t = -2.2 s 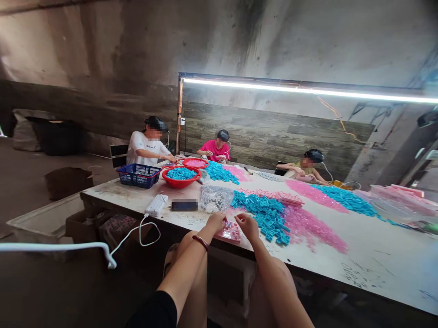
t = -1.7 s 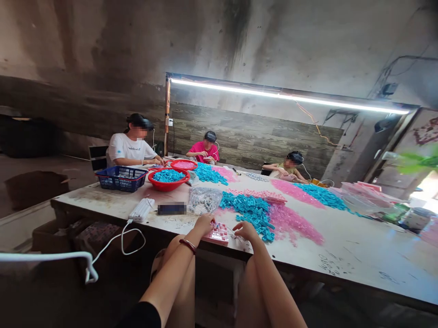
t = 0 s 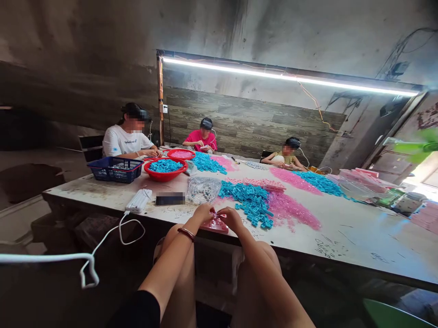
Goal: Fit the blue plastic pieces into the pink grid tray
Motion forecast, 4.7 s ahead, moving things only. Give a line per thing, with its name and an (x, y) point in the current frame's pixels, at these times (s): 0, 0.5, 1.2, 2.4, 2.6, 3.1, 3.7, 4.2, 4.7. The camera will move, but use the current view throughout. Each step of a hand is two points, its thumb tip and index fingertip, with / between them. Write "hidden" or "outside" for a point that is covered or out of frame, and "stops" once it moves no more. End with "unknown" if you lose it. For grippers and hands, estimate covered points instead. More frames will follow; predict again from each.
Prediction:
pink grid tray: (216, 224) (219, 226) (218, 226) (219, 222) (219, 216) (219, 215) (213, 219) stops
left hand: (214, 216)/(214, 214) (219, 217)/(218, 215) (218, 217)/(217, 217) (216, 213)/(220, 206) (217, 210)/(220, 205) (217, 212)/(217, 200) (215, 214)/(216, 208) (214, 214)/(214, 213) (213, 215)/(214, 212)

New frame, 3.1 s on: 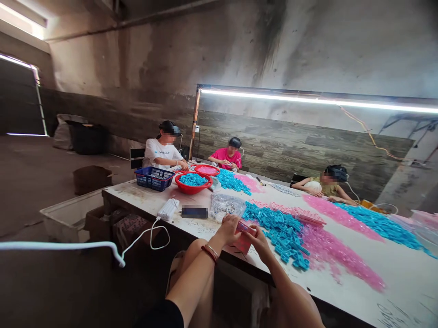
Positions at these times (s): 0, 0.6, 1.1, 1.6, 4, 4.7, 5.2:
left hand: (240, 234)/(242, 221) (239, 235)/(240, 229) (237, 235)/(237, 234) (237, 235)/(238, 233) unknown
right hand: (243, 231)/(246, 228) (238, 239)/(242, 229) (238, 242)/(240, 236) (238, 241)/(240, 237) (242, 223)/(240, 233) (245, 230)/(244, 232) (244, 227)/(246, 226)

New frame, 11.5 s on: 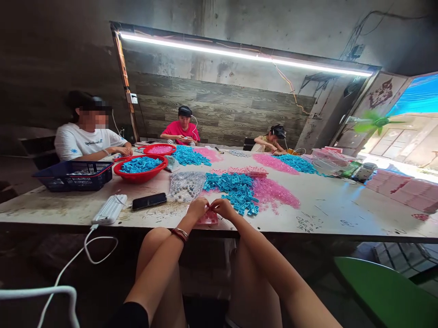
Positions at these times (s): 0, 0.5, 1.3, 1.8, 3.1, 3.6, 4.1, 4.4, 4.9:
left hand: (209, 208)/(209, 208) (210, 208)/(210, 208) (210, 209)/(208, 212) (211, 209)/(206, 212) (209, 198)/(208, 200) (206, 194)/(206, 202) (196, 198)/(197, 199) (180, 195)/(183, 194) (180, 196)/(183, 193)
right hand: (211, 210)/(209, 210) (212, 210)/(209, 210) (210, 210)/(209, 211) (211, 209)/(209, 211) (204, 202)/(204, 205) (202, 205)/(202, 205) (210, 209)/(212, 198) (218, 207)/(215, 200) (211, 196)/(208, 196)

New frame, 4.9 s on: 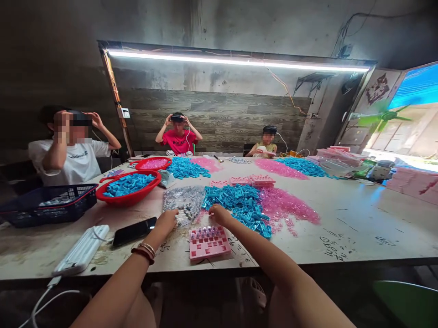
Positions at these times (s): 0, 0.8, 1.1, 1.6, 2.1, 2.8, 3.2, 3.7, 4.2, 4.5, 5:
pink grid tray: (209, 242) (213, 247) (202, 252) (199, 248) (196, 248) (193, 247) (194, 246) (194, 247) (193, 246) (193, 246) (198, 252)
left hand: (175, 221)/(179, 216) (216, 233)/(221, 233) (209, 235)/(215, 235) (211, 239)/(215, 241) (208, 236)/(213, 239) (208, 237)/(212, 240) (206, 237)/(213, 240) (208, 236)/(213, 237) (206, 236)/(212, 234) (205, 238)/(212, 230) (205, 243)/(212, 235)
right hand: (213, 216)/(208, 217) (228, 239)/(225, 237) (221, 249)/(216, 248) (225, 240)/(219, 238) (225, 240)/(221, 236) (226, 238)/(224, 235) (228, 238)/(224, 239) (227, 237)/(225, 237) (222, 238)/(219, 236) (221, 236)/(219, 234) (216, 239)/(213, 237)

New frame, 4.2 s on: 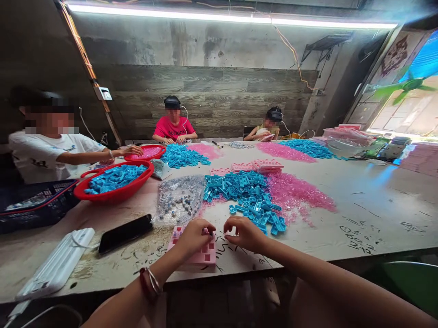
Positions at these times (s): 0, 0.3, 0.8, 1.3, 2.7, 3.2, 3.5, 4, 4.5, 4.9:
pink grid tray: (195, 247) (195, 247) (202, 254) (202, 255) (205, 251) (207, 244) (207, 244) (207, 244) (210, 243) (210, 243)
left hand: (210, 235)/(217, 233) (209, 238)/(217, 227) (209, 244)/(217, 233) (209, 244)/(216, 234) (215, 235)/(217, 227) (176, 215)/(180, 218) (175, 212)/(180, 214) (192, 232)/(199, 230) (196, 244)/(202, 243) (199, 242)/(200, 247)
right hand: (228, 236)/(225, 235) (228, 234)/(225, 233) (223, 238)/(218, 237) (220, 241)/(219, 241) (221, 238)/(219, 242) (245, 206)/(242, 207) (227, 209)/(218, 200) (225, 208)/(221, 206) (225, 219)/(220, 219) (233, 223)/(227, 223)

